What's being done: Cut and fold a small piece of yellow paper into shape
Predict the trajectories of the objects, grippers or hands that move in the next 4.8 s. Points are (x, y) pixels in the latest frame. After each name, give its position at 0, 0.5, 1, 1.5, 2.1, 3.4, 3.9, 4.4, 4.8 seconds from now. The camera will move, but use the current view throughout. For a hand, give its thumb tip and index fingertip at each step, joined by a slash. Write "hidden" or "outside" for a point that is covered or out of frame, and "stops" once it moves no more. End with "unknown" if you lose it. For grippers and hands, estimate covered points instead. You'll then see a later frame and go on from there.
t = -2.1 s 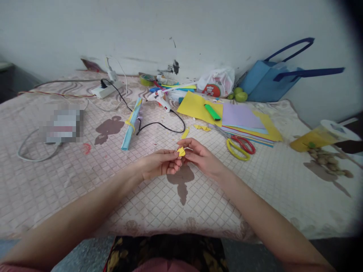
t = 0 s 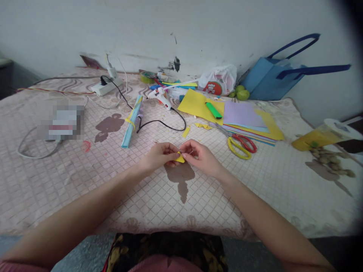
small folded yellow paper: (180, 159) (178, 157) (178, 157) (177, 158) (179, 158) (181, 155) (181, 152) (182, 152) (184, 151)
left hand: (183, 156)/(180, 154) (179, 151)/(179, 152) (180, 152)/(181, 153) (180, 154)/(180, 153) (180, 151)/(181, 155) (183, 154)/(182, 151) (180, 153)/(183, 150) (179, 154)/(181, 147) (182, 152)/(183, 145)
right hand: (184, 156)/(181, 151) (181, 160)/(180, 158) (181, 160)/(181, 159) (181, 160)/(181, 159) (183, 157)/(183, 160) (185, 144)/(184, 153) (183, 152)/(184, 151) (190, 145)/(186, 148) (187, 149)/(187, 149)

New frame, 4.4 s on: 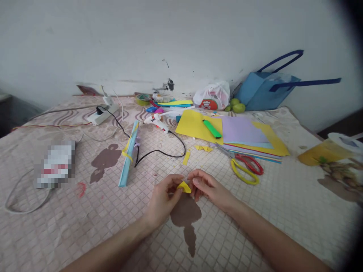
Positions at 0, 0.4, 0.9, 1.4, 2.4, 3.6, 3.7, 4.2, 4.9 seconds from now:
left hand: (182, 189)/(183, 180) (185, 187)/(185, 178) (186, 186)/(185, 180) (188, 184)/(185, 186) (188, 187)/(186, 189) (188, 197)/(191, 189) (185, 195)/(193, 191) (186, 192)/(189, 188) (187, 194)/(187, 193)
right hand: (193, 180)/(189, 181) (190, 185)/(189, 183) (190, 183)/(192, 179) (195, 186)/(188, 187) (188, 185)/(191, 188) (190, 186)/(192, 187) (191, 185)/(193, 187) (190, 188)/(192, 189) (193, 182)/(189, 189)

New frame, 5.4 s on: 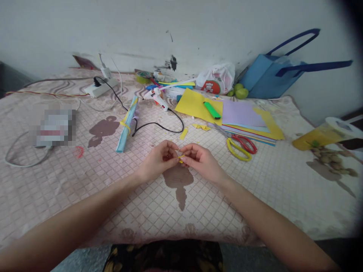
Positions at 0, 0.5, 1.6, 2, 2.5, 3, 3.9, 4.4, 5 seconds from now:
small folded yellow paper: (181, 159) (181, 156) (178, 153) (181, 145) (190, 151) (187, 149) (175, 125) stops
red and yellow scissors: (237, 144) (237, 144) (235, 142) (245, 136) (211, 139) (212, 142) (192, 156) stops
left hand: (182, 160)/(179, 152) (183, 156)/(178, 158) (181, 152)/(174, 154) (183, 145)/(177, 146) (195, 150)/(188, 152) (191, 149)/(184, 151) (176, 124)/(171, 129) stops
right hand: (182, 158)/(181, 152) (188, 145)/(183, 158) (232, 148)/(242, 146) (236, 146)/(235, 142) (192, 148)/(196, 149) (194, 147)/(198, 148) (183, 161)/(189, 165) stops

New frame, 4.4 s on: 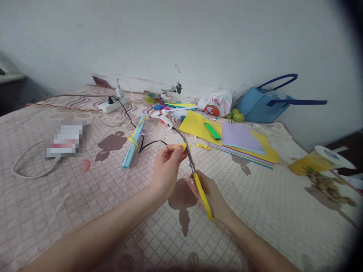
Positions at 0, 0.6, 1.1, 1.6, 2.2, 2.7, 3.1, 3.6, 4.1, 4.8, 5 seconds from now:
small folded yellow paper: (183, 146) (184, 146) (184, 147) (186, 149) (188, 151) (189, 154) (188, 157) (186, 160) (185, 163) (186, 170) (186, 170)
red and yellow scissors: (196, 176) (196, 176) (197, 177) (201, 179) (207, 182) (211, 184) (213, 187) (213, 188) (234, 168) (243, 165) (243, 165)
left hand: (184, 146)/(180, 151) (184, 146)/(181, 151) (184, 147)/(182, 151) (186, 148)/(183, 153) (188, 150)/(186, 154) (189, 153)/(186, 157) (191, 155)/(185, 158) (189, 159)/(185, 160) (187, 162)/(182, 163) (189, 170)/(186, 169) (189, 170)/(185, 163)
right hand: (186, 179)/(192, 186) (186, 179)/(193, 187) (188, 181)/(194, 188) (191, 184)/(199, 190) (196, 187)/(208, 194) (201, 192)/(213, 199) (205, 194)/(215, 202) (206, 197)/(217, 206) (227, 170)/(233, 173) (210, 161)/(208, 162) (187, 165)/(188, 174)

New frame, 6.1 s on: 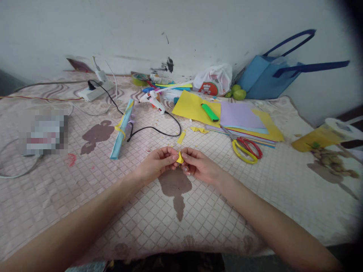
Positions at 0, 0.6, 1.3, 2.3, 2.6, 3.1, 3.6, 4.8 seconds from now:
left hand: (180, 157)/(177, 158) (182, 160)/(179, 159) (184, 165)/(179, 161) (181, 158)/(178, 159) (178, 159)/(177, 157) (174, 151)/(177, 156) (176, 155)/(177, 156) (178, 153)/(179, 160)
right hand: (182, 155)/(182, 159) (181, 161)/(183, 159) (182, 160)/(183, 154) (182, 162)/(181, 159) (183, 160)/(183, 157) (184, 161)/(183, 158) (185, 162)/(183, 160) (180, 164)/(182, 163)

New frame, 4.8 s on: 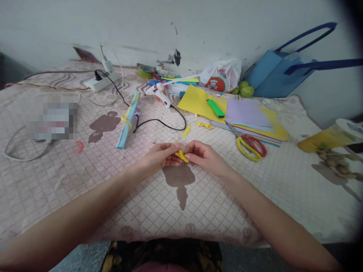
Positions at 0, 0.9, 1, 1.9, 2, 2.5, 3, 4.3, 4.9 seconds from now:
left hand: (183, 145)/(183, 153) (183, 155)/(183, 154) (184, 155)/(184, 154) (186, 156)/(181, 148) (188, 157)/(183, 151) (182, 150)/(184, 150) (182, 149)/(185, 148) (185, 156)/(182, 151) (185, 157)/(182, 152)

